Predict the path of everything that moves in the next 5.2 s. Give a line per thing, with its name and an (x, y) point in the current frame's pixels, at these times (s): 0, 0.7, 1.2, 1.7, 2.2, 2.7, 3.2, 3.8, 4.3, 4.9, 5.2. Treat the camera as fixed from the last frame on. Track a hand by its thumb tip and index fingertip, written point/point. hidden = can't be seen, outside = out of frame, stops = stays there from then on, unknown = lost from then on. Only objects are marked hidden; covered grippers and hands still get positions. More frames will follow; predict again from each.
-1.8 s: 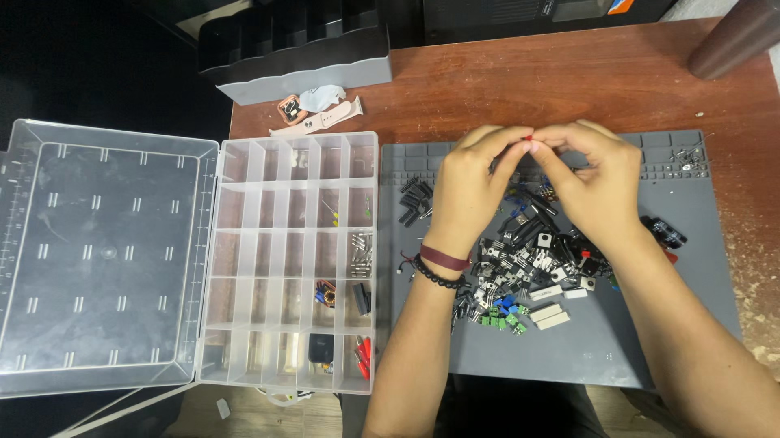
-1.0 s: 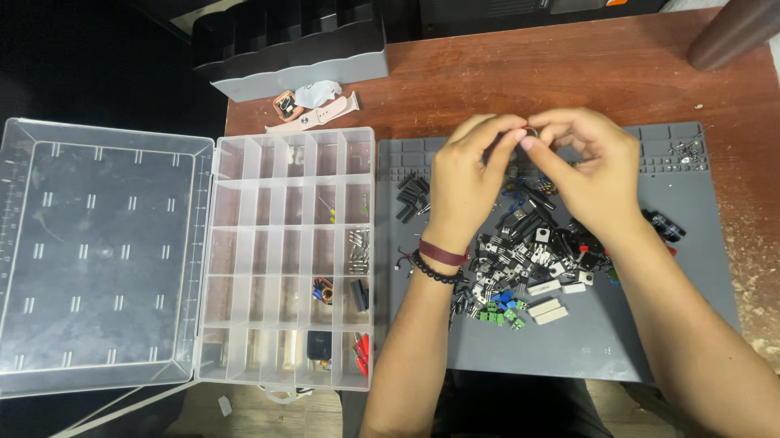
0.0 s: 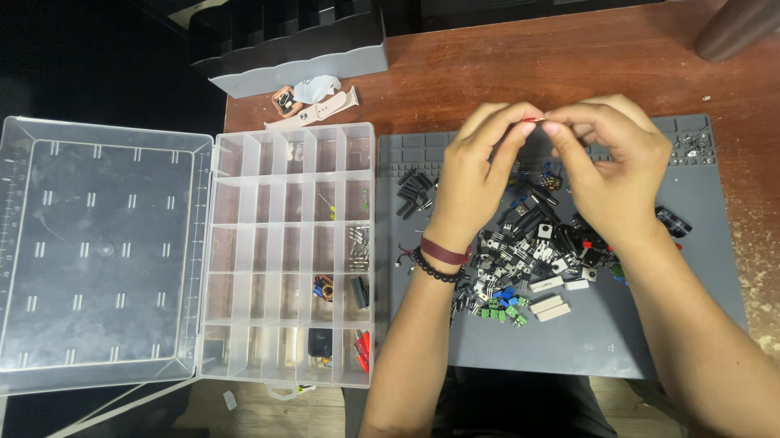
red LED: (531, 119) (534, 122) (529, 119) (524, 124) (535, 123) (548, 131) (546, 126) (544, 128) (545, 129) (545, 132) (536, 129)
left hand: (526, 127)/(538, 118) (526, 132)/(540, 120) (522, 127)/(536, 116) (525, 131)/(531, 124) (534, 135)/(533, 126) (539, 142)/(548, 136) (538, 136)/(543, 126) (535, 136)/(540, 127) (534, 138)/(546, 126) (533, 140)/(545, 137) (538, 135)/(541, 124)
right hand: (548, 120)/(550, 119) (554, 117)/(548, 124) (540, 122)/(550, 120) (535, 130)/(538, 131) (538, 126)/(544, 123) (555, 124)/(553, 129) (546, 123)/(558, 121) (550, 126)/(553, 131) (546, 122)/(556, 122) (547, 127)/(555, 128) (547, 124)/(561, 120)

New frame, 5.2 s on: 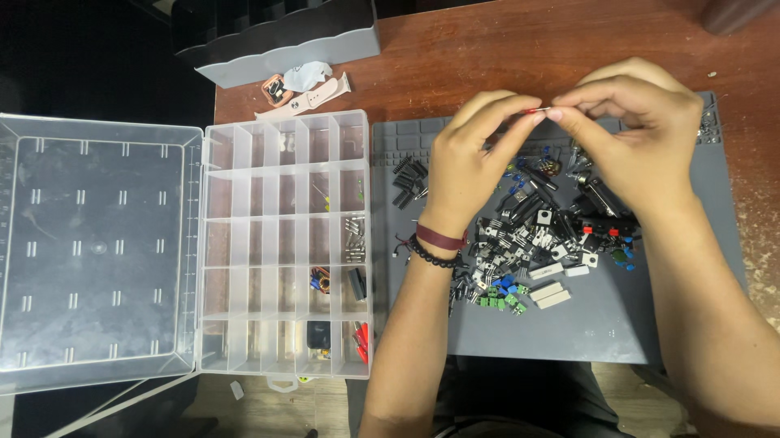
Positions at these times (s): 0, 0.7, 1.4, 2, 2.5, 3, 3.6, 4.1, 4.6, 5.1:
red LED: (533, 111) (541, 110) (543, 106) (529, 106) (546, 114) (540, 112) (537, 112) (540, 107) (536, 110) (502, 130)
left hand: (534, 118)/(538, 105) (533, 118)/(539, 111) (536, 121)/(548, 93) (524, 113)/(534, 89) (527, 118)/(531, 113) (528, 115)/(539, 114) (536, 118)/(536, 109) (530, 112)/(530, 111) (528, 112)/(519, 116) (500, 112)/(498, 108)
right hand: (544, 105)/(558, 101) (549, 97)/(558, 106) (557, 98)/(559, 96) (526, 120)/(530, 107) (529, 117)/(540, 106) (538, 112)/(545, 111) (538, 112)/(544, 109) (537, 107)/(543, 106) (539, 108)/(542, 107) (508, 131)/(515, 127)

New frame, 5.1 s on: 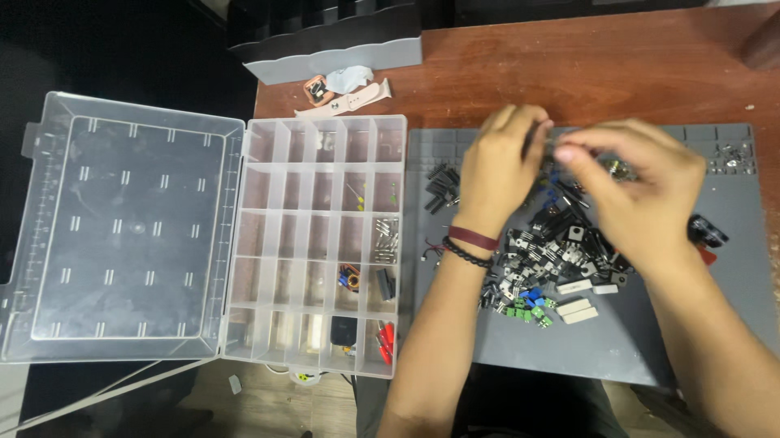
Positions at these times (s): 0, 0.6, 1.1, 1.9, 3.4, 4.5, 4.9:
red LED: (555, 145) (346, 135) (348, 142) hidden hidden hidden hidden
red LED: hidden hidden hidden hidden (495, 169) (540, 136) (536, 145)
left hand: (545, 128)/(543, 124) (541, 125)/(532, 130) (510, 132)/(511, 108) (504, 179)/(475, 168) (494, 152)/(493, 141) (543, 151)/(540, 157) (536, 154)/(534, 161)
right hand: (557, 146)/(565, 143) (355, 136)/(349, 134) (419, 105)/(417, 79) (565, 127)/(564, 121) (494, 180)/(502, 172) (536, 139)/(535, 133) (537, 143)/(537, 140)

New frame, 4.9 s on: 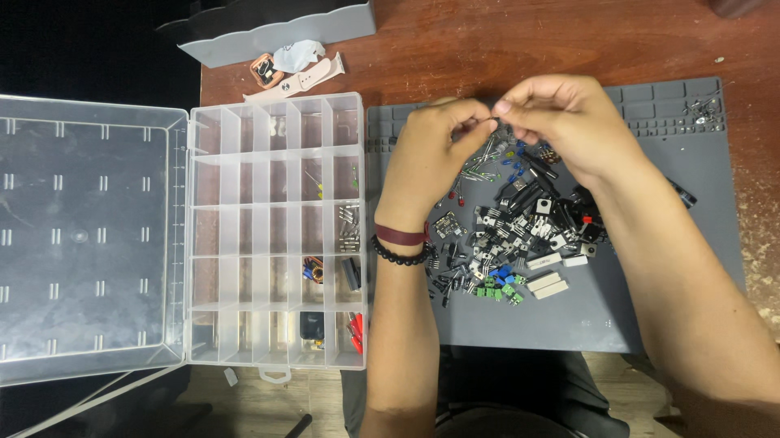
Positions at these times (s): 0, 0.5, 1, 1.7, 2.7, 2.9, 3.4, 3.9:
red LED: (495, 117) (506, 100) (504, 97) (509, 98) (508, 97) (512, 101) (507, 95) (512, 91)
left hand: (494, 126)/(492, 134) (510, 118)/(499, 98) (504, 105)/(504, 90) (498, 100)/(503, 105) (499, 102)/(510, 95) (502, 104)/(514, 100) (500, 97)/(505, 103) (501, 97)/(509, 94)
right hand: (496, 114)/(496, 112) (518, 87)/(515, 92) (513, 87)/(518, 100) (516, 87)/(517, 93) (513, 87)/(517, 94) (516, 89)/(518, 94) (511, 91)/(513, 89) (518, 80)/(521, 85)

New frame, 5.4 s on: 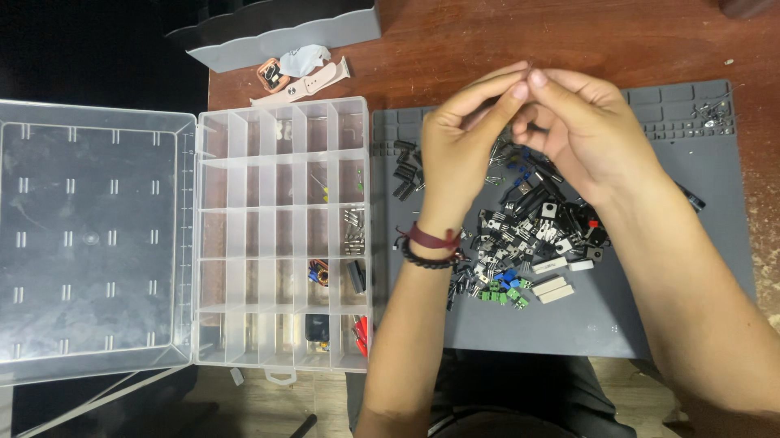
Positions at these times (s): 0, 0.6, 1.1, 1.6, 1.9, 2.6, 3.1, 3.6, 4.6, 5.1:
red LED: (528, 75) (531, 84) (532, 83) (521, 64) (353, 131) hidden hidden hidden hidden hidden
small black and silver component: hidden hidden hidden hidden hidden hidden hidden (483, 231) (528, 93) (533, 95)
left hand: (522, 95)/(525, 76) (521, 93)/(523, 84) (521, 92)/(525, 86) (460, 83)/(469, 82) (484, 108)/(494, 108) (449, 90)/(445, 61) (457, 98)/(463, 93) (470, 99)/(479, 96) (512, 105)/(520, 96) (513, 105)/(522, 106)
right hand: (531, 78)/(516, 85) (532, 88)/(529, 107) (538, 74)/(528, 90) (527, 58)/(535, 58) (360, 135)/(360, 126) (328, 108)/(323, 90) (497, 233)/(480, 217) (485, 240)/(482, 235) (535, 76)/(544, 102) (539, 71)/(539, 108)

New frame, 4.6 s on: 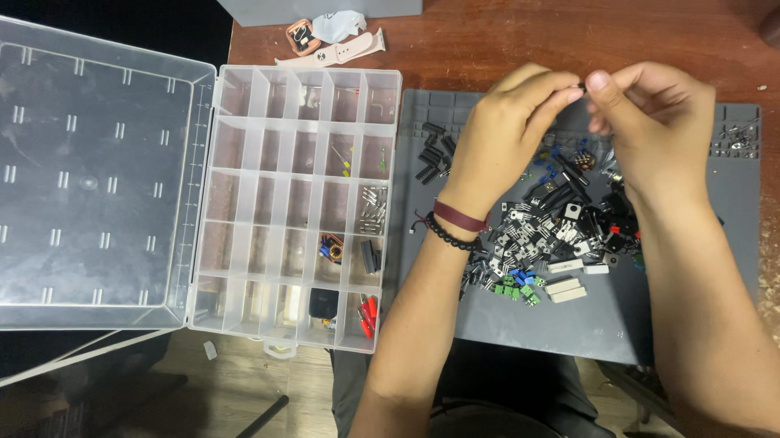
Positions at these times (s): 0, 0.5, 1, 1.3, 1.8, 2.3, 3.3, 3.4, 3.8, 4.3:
small black and silver component: (583, 88) (590, 89) (601, 87) (595, 75) (589, 70) (580, 83) stops
left hand: (570, 96)/(577, 88) (574, 95)/(579, 98) (598, 110)/(604, 76) (588, 97)/(595, 67) (577, 81)/(594, 61) (571, 80)/(581, 76) (574, 77)/(583, 71) (572, 77)/(584, 75) (565, 76)/(573, 76) (564, 77)/(575, 73)
right hand: (590, 72)/(593, 100) (598, 66)/(589, 105) (621, 64)/(582, 102) (608, 71)/(584, 106) (593, 77)/(588, 82) (587, 80)/(588, 86) (584, 88)/(593, 83) (582, 87)/(591, 84) (571, 92)/(589, 76) (587, 81)/(591, 82)

